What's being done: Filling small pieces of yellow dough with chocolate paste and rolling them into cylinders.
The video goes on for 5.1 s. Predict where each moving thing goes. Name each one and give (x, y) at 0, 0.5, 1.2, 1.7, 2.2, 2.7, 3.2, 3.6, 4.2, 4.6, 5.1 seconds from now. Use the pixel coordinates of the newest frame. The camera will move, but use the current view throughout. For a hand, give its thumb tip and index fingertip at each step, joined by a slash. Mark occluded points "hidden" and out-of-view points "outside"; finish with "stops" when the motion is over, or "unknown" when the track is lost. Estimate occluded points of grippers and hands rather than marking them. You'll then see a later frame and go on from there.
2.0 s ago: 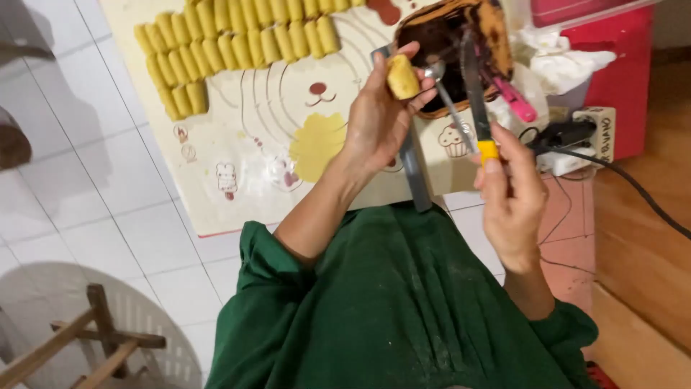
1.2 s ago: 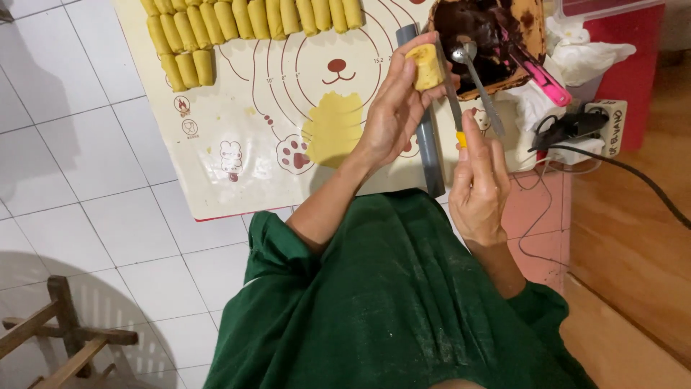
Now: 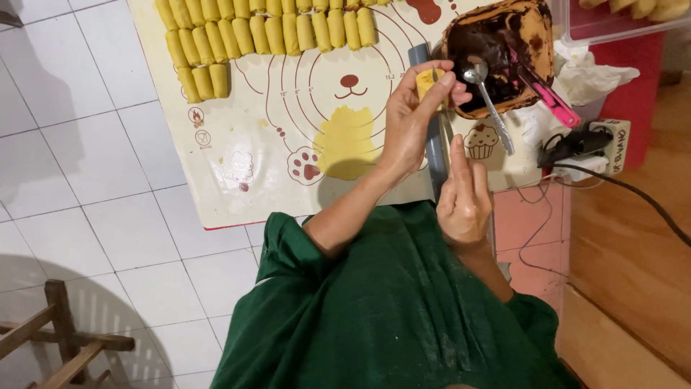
thick yellow banana chunk: (430, 86) (436, 89) (441, 88) (424, 96) (393, 107) (440, 124) (441, 140) (441, 143) (442, 136) (441, 136) (443, 126)
knife with yellow handle: (448, 135) (448, 135) (468, 129) (479, 132) (494, 159) (546, 139) stops
left hand: (447, 83)/(450, 66) (448, 82)/(454, 68) (452, 79)/(458, 73) (440, 92)/(438, 82) (401, 103)/(401, 94) (442, 146)/(449, 113) (434, 155)/(443, 124) (439, 140)/(437, 131) (436, 136)/(438, 124) (439, 135)/(437, 123) (425, 125)/(444, 108)
right hand: (459, 178)/(456, 140) (457, 173)/(457, 137) (462, 176)/(460, 132) (455, 171)/(457, 138) (478, 187)/(483, 169) (456, 152)/(471, 127) (436, 150)/(449, 124) (443, 159)/(447, 129) (437, 150)/(448, 123) (444, 150)/(447, 122) (450, 141)/(465, 109)

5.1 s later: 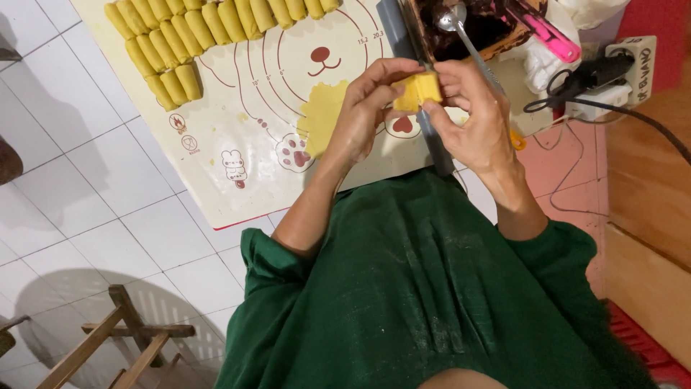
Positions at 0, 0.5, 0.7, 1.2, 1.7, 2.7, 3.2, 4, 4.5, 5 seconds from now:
thick yellow banana chunk: (417, 92) (421, 83) (421, 85) (403, 84) (408, 93) (426, 96) (427, 97) (424, 79) (432, 79) (435, 85)
metal spoon: (474, 53) (474, 53) (474, 53) (472, 52) (507, 30) (487, 84) (500, 67) (471, 82) (477, 93) (485, 100)
left hand: (397, 93)/(415, 68) (410, 98)/(407, 56) (406, 94)/(414, 62) (392, 87)/(401, 60) (405, 98)/(408, 59) (419, 108)/(426, 61) (420, 109)/(426, 60) (447, 109)/(436, 51) (458, 107)/(450, 55) (461, 120)/(462, 62)
right hand: (428, 107)/(438, 67) (434, 101)/(439, 59) (433, 103)/(439, 60) (501, 101)/(490, 42) (511, 32)/(500, 18) (512, 90)/(488, 83) (532, 71)/(511, 62) (482, 108)/(481, 95) (492, 100)/(490, 92) (496, 103)/(493, 98)

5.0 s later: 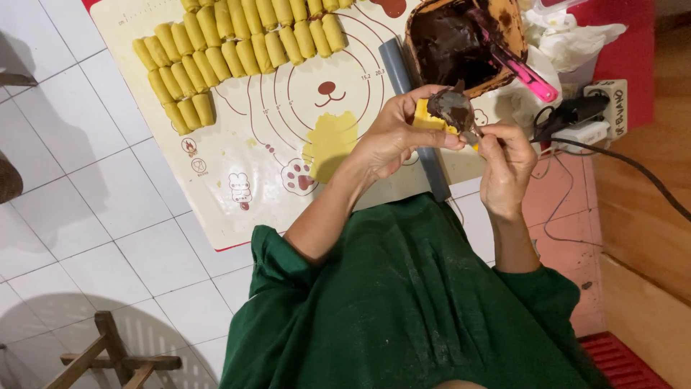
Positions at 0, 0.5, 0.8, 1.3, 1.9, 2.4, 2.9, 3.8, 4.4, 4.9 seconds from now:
thick yellow banana chunk: (432, 115) (432, 114) (432, 113) (428, 110) (408, 109) (413, 117) (411, 109) (423, 104) stops
metal spoon: (475, 131) (486, 130) (491, 130) (493, 129) (510, 112) (486, 126) (489, 134) (492, 130) (493, 126) (491, 134)
left hand: (455, 145)/(456, 97) (450, 143)/(455, 98) (455, 141)/(461, 95) (453, 140)/(461, 92) (423, 136)/(436, 90) (414, 142)/(437, 105) (420, 131)/(434, 90) (388, 79)/(425, 80) (402, 98)/(428, 82) (401, 91)/(433, 87)
right hand: (485, 134)/(482, 130) (494, 136)/(494, 130) (502, 137)/(502, 131) (506, 141)/(505, 136) (522, 139)/(521, 124) (530, 151)/(511, 129) (529, 158)/(517, 139) (526, 154)/(510, 133) (524, 145)/(513, 133) (518, 148)/(508, 138)

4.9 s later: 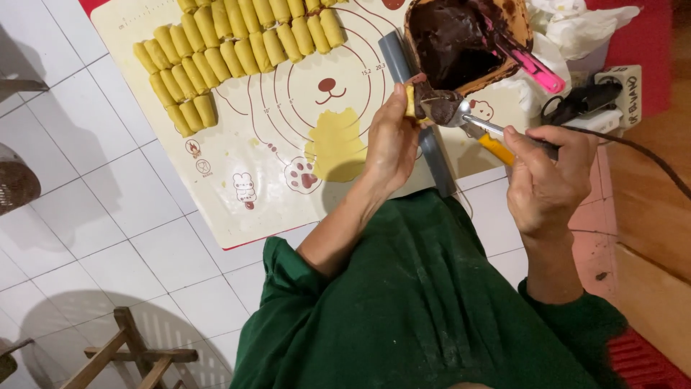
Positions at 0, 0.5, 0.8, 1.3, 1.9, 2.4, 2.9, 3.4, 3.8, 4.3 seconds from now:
thick yellow banana chunk: (416, 98) (411, 99) (406, 100) (406, 99) (389, 107) (393, 125) (380, 146) (350, 162) (345, 162) (337, 145)
metal spoon: (490, 126) (499, 128) (510, 123) (497, 127) (481, 87) (488, 77) stops
left hand: (396, 85)/(429, 79) (394, 82)/(425, 72) (384, 83)/(420, 75) (385, 86)/(418, 72) (369, 100)/(396, 85) (372, 114)/(401, 106) (366, 138)/(379, 127) (337, 162)/(343, 162) (336, 166)/(338, 162) (331, 158)/(330, 144)
right hand: (518, 140)/(507, 131) (532, 151)/(515, 134) (536, 141)/(531, 132) (515, 151)/(514, 135) (501, 107)/(493, 94) (390, 156)/(412, 92) (383, 164)/(389, 109) (354, 175)/(352, 127) (351, 174)/(347, 130) (342, 158)/(340, 120)

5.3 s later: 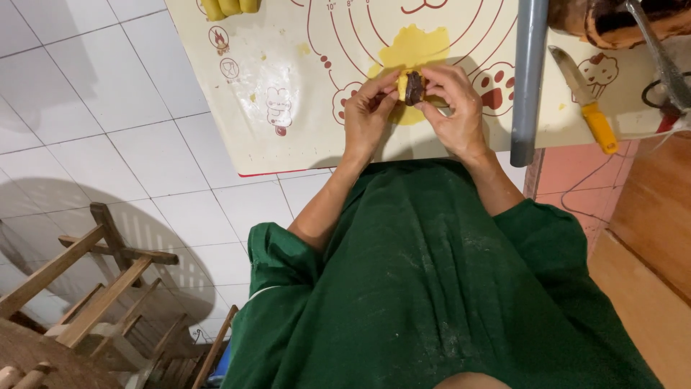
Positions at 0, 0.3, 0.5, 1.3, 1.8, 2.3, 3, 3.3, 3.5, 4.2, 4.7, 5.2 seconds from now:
thick yellow banana chunk: (410, 88) (411, 88) (410, 87) (412, 88) (413, 89) (414, 89) (413, 91) (414, 90) (415, 91) (414, 88) (416, 87) (434, 76)
left hand: (394, 97)/(398, 77) (392, 95)/(393, 77) (394, 94)/(398, 82) (396, 95)/(400, 87) (393, 95)/(398, 80) (404, 115)/(405, 82) (402, 109)/(402, 75) (401, 109)/(402, 73) (408, 116)/(397, 70) (427, 98)/(393, 65) (426, 97)/(397, 66) (433, 94)/(417, 62)
right hand: (419, 106)/(422, 71) (420, 107)/(424, 68) (420, 106)/(423, 73) (422, 104)/(424, 76) (429, 110)/(436, 73) (437, 101)/(435, 78) (429, 104)/(433, 81) (428, 105)/(435, 75) (434, 100)/(438, 77) (561, 205)/(547, 188) outside outside

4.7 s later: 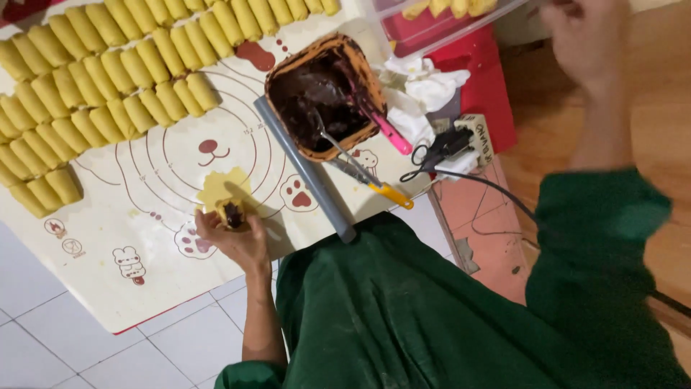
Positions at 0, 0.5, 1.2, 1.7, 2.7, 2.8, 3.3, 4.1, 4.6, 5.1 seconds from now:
thick yellow banana chunk: (231, 214) (241, 201) (225, 216) (216, 220) (213, 226) (212, 227) (213, 229) (210, 227) (217, 220) (217, 221)
small yellow banana slice: hidden hidden hidden hidden (202, 229) (199, 230) (201, 231) (212, 220) (219, 216) (219, 217)
left hand: (250, 214)/(199, 210) (255, 210)/(212, 202) (245, 216)/(201, 224) (236, 222)/(192, 229) (239, 224)/(192, 231) (240, 224)/(192, 232) (236, 225)/(192, 233) (233, 223)/(188, 233) (239, 220)/(196, 228) (239, 219)/(195, 230)
right hand: (550, 9)/(550, 0) (421, 31)/(407, 23) unknown

